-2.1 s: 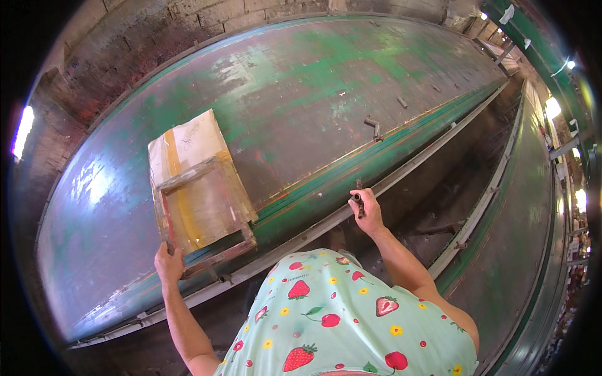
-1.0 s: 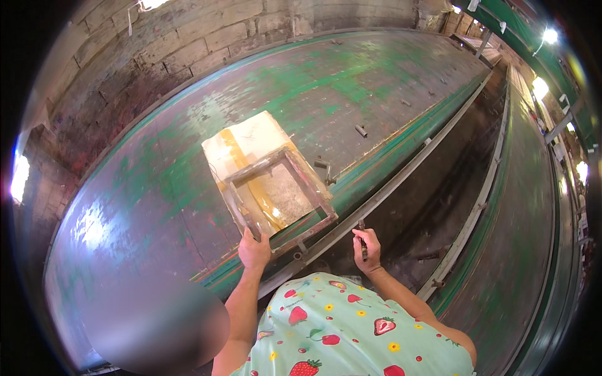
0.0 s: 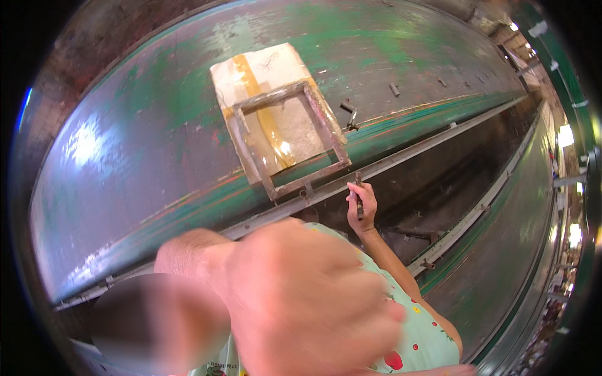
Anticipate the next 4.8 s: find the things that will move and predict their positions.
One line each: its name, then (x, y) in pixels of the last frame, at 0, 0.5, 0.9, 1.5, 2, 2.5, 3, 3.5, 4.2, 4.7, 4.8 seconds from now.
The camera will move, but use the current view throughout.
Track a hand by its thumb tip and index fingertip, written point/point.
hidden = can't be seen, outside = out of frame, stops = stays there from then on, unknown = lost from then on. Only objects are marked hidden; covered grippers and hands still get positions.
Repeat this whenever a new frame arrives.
wooden screen frame with taped white board: (279, 120) (279, 120) (279, 116) (274, 116) (257, 119) (271, 119) stops
T-handle socket wrench: (359, 197) (368, 203) (320, 196) (311, 203) (308, 203) (312, 201) (312, 199) (318, 211) (324, 213) (346, 213) (348, 212)
left hand: (380, 290)/(395, 290) (287, 229)/(285, 226) (266, 168)/(244, 158) (273, 164)/(251, 156) (243, 170)/(224, 157) (260, 172)/(240, 160) (260, 173)/(244, 161) (258, 172)/(237, 156) stops
right hand: (353, 195)/(350, 185) (362, 201)/(360, 190) (304, 196)/(314, 176) (303, 199)/(303, 188) (298, 201)/(301, 190) (302, 199)/(306, 186) (304, 199)/(305, 186) (312, 206)/(315, 194) (317, 207)/(318, 198) (339, 213)/(343, 200) (342, 213)/(346, 199)

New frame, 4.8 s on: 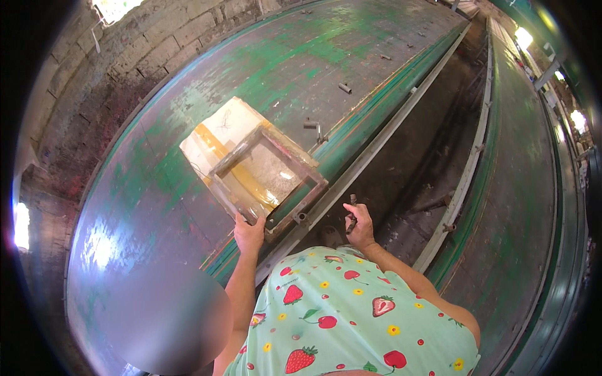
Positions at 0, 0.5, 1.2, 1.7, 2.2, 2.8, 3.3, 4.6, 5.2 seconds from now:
T-handle socket wrench: (353, 215) (361, 203) (346, 218) (342, 217) (333, 225) (325, 238) (334, 227) (333, 225) (342, 222)
left hand: (261, 217)/(238, 210) (257, 221)/(236, 211) (278, 224)/(261, 204) (301, 221)/(303, 209) (301, 221)/(303, 208) (297, 228)/(292, 208) (299, 230)/(307, 208) (266, 219)/(246, 213) (266, 220)/(244, 215)
right hand: (348, 218)/(345, 205) (357, 206)/(352, 195) (340, 219)/(334, 209) (332, 225)/(328, 223) (329, 233)/(324, 231) (317, 241)/(322, 237) (327, 222)/(327, 229) (316, 220)/(321, 221) (334, 223)/(341, 229)

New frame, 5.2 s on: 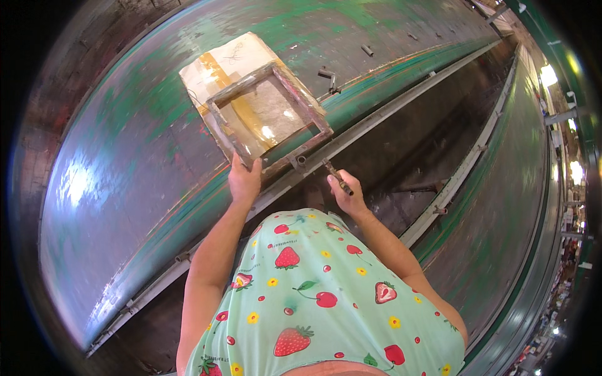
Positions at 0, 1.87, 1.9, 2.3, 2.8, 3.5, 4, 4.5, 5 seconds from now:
T-handle socket wrench: (338, 178) (337, 187) (341, 185) (325, 188) (315, 189) (319, 192) (324, 192) (319, 192) (321, 200)
left hand: (258, 160)/(234, 152) (285, 179)/(294, 144) (286, 179)/(294, 143) (289, 175)/(303, 150) (296, 166)/(305, 152) (295, 171)/(300, 160) (296, 169)/(305, 156) (298, 169)/(306, 157) (300, 175)/(303, 165)
right hand: (329, 177)/(334, 185) (325, 177)/(328, 177) (326, 177)/(329, 177) (316, 185)/(318, 178) (315, 190)/(316, 182) (310, 183)/(302, 189) (316, 187)/(315, 180) (311, 188)/(315, 184) (311, 192)/(313, 197)

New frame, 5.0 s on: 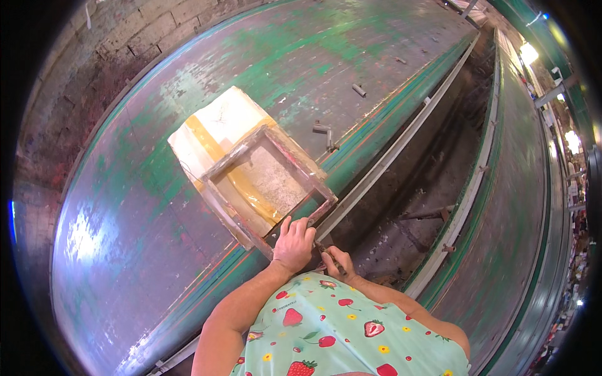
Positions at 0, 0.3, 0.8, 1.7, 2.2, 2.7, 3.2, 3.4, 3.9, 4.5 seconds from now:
wooden screen frame with taped white board: (250, 167) (251, 169) (253, 175) (253, 172) (253, 172) (253, 169) (251, 168) (251, 166) (262, 146) (339, 95)
T-handle socket wrench: (332, 259) (336, 258) (343, 265) (327, 256) (327, 266) (399, 188) (358, 180) (340, 162) (348, 113) (427, 54)
metal tube stopper clamp: (320, 129) (320, 129) (320, 129) (320, 129) (320, 129) (320, 129) (320, 129) (320, 129) (322, 116) hidden
left hand: (309, 241)/(311, 231) (308, 239)/(311, 230) (264, 232)/(247, 217) (263, 230)/(241, 221) (265, 235)/(239, 223) (262, 244)/(240, 232) (265, 241)/(242, 234) (264, 241)/(244, 234) (258, 227)/(246, 216) (345, 159)/(322, 151)
right hand: (322, 254)/(324, 257) (324, 247)/(323, 259) (335, 247)/(334, 240) (309, 256)/(315, 255) (319, 263)/(326, 261) (361, 185)/(358, 171) (339, 183)/(331, 174) (331, 167)/(322, 159) (324, 134)/(318, 127) (383, 84)/(381, 80)

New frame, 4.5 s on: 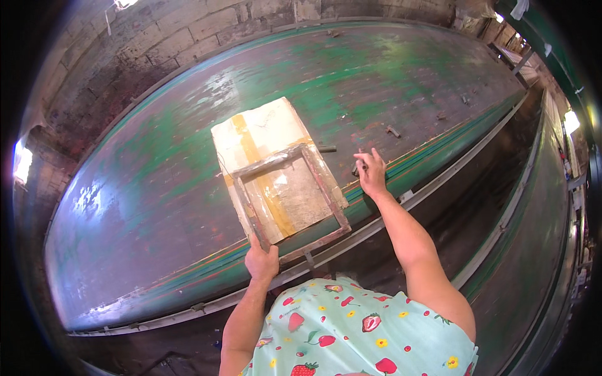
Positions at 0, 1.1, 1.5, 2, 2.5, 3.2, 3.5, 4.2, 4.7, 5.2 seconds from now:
wooden screen frame with taped white board: (278, 179) (286, 174) (287, 178) (288, 179) (289, 181) (292, 176) (293, 177) (293, 177) (294, 170) (295, 177)
T-handle socket wrench: (360, 166) (390, 165) (390, 165) (390, 165) (390, 165) (390, 165) (390, 165) (390, 165) (382, 158) (369, 256)
metal tube stopper clamp: (327, 149) (352, 141) (377, 189) (342, 249) (336, 245) (334, 252) hidden hidden hidden hidden
left hand: (271, 246)/(252, 232) (293, 237)/(269, 221) (296, 235)/(271, 218) (294, 236)/(275, 219) (274, 241)/(269, 225) (326, 247)/(337, 238) (328, 245)/(331, 239) (323, 248)/(329, 241) stops
right hand: (356, 163)/(357, 156) (353, 142)/(354, 137) (379, 192)/(381, 182) (343, 250)/(347, 240) (336, 246)/(341, 236) (332, 255)/(337, 252) (332, 252)/(338, 251) (350, 235)/(353, 238) (383, 168)/(381, 158) (363, 246)/(365, 237)

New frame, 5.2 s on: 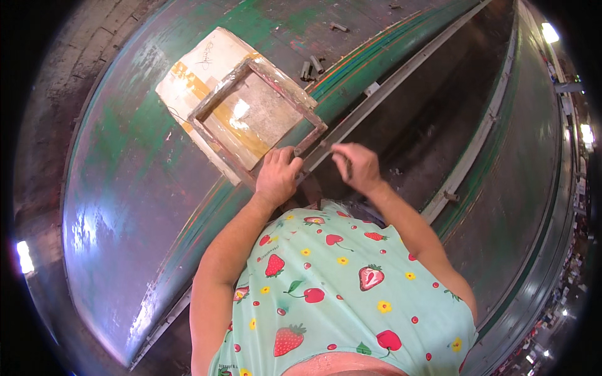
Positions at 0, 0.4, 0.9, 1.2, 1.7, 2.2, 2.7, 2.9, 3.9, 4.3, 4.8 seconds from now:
T-handle socket wrench: (344, 164) (319, 188) (321, 194) (329, 186) (320, 204) (303, 208) (324, 195) (320, 192) (333, 192) (324, 195) (318, 193)
right hand: (336, 154)/(335, 144) (321, 187)/(318, 180) (316, 185)/(319, 178) (317, 180)/(314, 185) (310, 203)/(308, 194) (301, 206)/(294, 205) (319, 190)/(322, 176) (318, 186)/(318, 176) (316, 185)/(313, 190) (311, 188)/(313, 183) (311, 183)/(313, 176)

